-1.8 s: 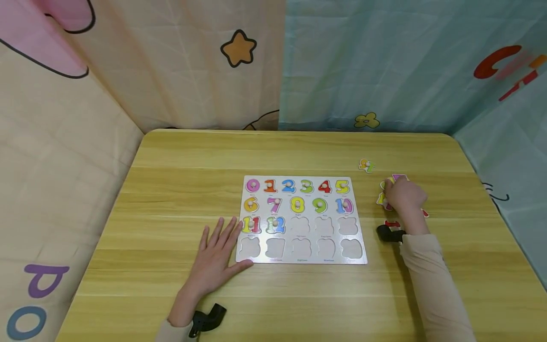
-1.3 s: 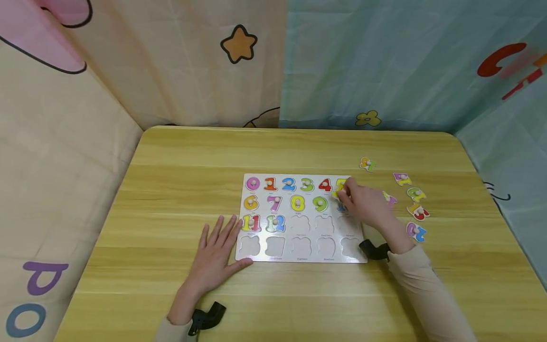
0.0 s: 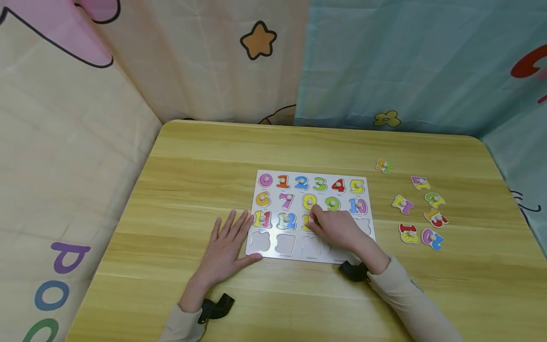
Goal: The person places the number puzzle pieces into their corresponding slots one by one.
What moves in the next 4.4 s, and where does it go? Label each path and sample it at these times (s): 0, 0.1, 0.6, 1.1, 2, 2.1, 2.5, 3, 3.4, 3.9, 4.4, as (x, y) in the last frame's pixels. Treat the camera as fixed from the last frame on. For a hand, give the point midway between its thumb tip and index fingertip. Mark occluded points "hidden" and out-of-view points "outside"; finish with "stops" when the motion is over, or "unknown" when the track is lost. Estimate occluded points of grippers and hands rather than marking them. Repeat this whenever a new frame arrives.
pink-yellow number 14 piece: (403, 204) (403, 204) (403, 204) (403, 204) (400, 202) (400, 202) (396, 208) (355, 222) (333, 225) stops
right hand: (309, 225) (310, 226) (322, 225) (394, 201) (402, 206) (402, 206) (397, 211) (360, 222) (337, 227) stops

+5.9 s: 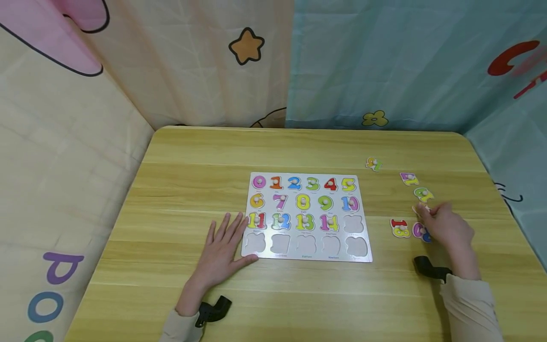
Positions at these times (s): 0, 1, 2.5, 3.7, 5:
orange-red number 15 piece: (423, 210) (394, 208) (351, 223) stops
green-orange number 16 piece: (372, 163) (372, 163) (372, 163) (372, 163) (326, 199)
right hand: (428, 213) (398, 212) (353, 227) (378, 172) (334, 199)

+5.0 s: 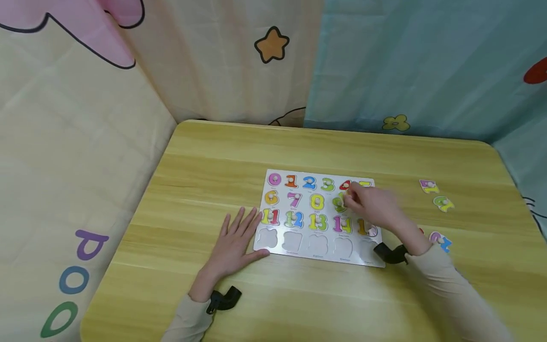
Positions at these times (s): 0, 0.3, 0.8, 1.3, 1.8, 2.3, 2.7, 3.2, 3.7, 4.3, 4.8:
green-orange number 16 piece: (341, 200) (299, 221) (270, 238) stops
yellow-purple number 17 piece: (429, 186) (429, 186) (429, 186) (429, 186) (429, 186) (429, 186) (429, 186) (428, 185) (430, 187) (405, 189) (315, 238)
right hand: (349, 201) (304, 224) (267, 237) (263, 240) (276, 236) (356, 193) (419, 180) (430, 184) (434, 187) (409, 190) (318, 236)

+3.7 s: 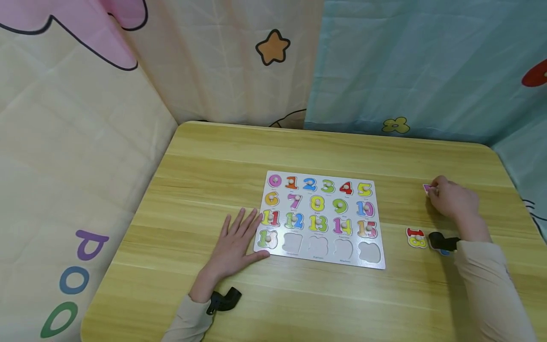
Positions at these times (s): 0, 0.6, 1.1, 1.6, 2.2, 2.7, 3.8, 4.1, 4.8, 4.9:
yellow-purple number 17 piece: (430, 189) (405, 191) (316, 239) (290, 242) stops
red-yellow number 18 piece: (416, 237) (416, 237) (416, 237) (416, 237) (416, 237) (416, 237) (414, 235) (414, 235) (355, 238) (341, 244)
right hand: (433, 189) (409, 191) (318, 238) (289, 244) (288, 244) (306, 240) (416, 239) (415, 240) (358, 241) (342, 247)

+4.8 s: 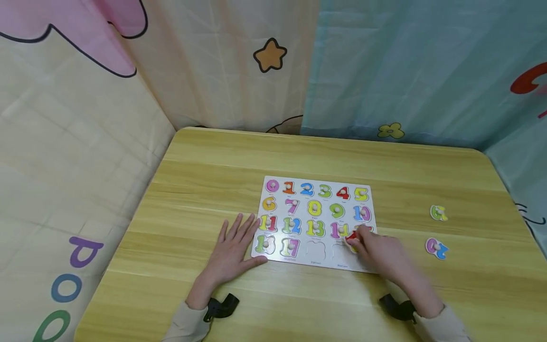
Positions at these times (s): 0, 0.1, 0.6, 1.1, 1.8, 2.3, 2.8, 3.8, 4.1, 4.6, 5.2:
red-yellow number 18 piece: (352, 241) (338, 248) (314, 250) stops
yellow-green number 19 piece: (438, 213) (438, 213) (438, 213) (438, 213) (438, 213) (437, 212) (436, 212) (383, 214) (345, 244) (339, 252) (339, 253)
right hand: (355, 245) (340, 251) (316, 254) (312, 252) (321, 248) (435, 208) (450, 215) (387, 219) (351, 249) (340, 258) (339, 257)

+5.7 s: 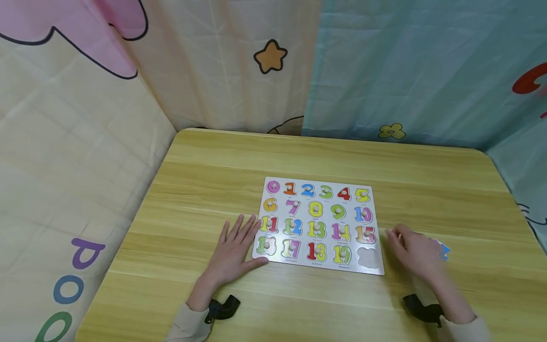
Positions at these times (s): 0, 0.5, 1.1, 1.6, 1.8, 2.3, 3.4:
blue-pink number 20 piece: (444, 250) (434, 248) (434, 245) (399, 238) (382, 243) (366, 257) (364, 257)
right hand: (389, 240) (439, 247) (437, 243) (401, 245) (385, 249) (371, 261) (368, 262)

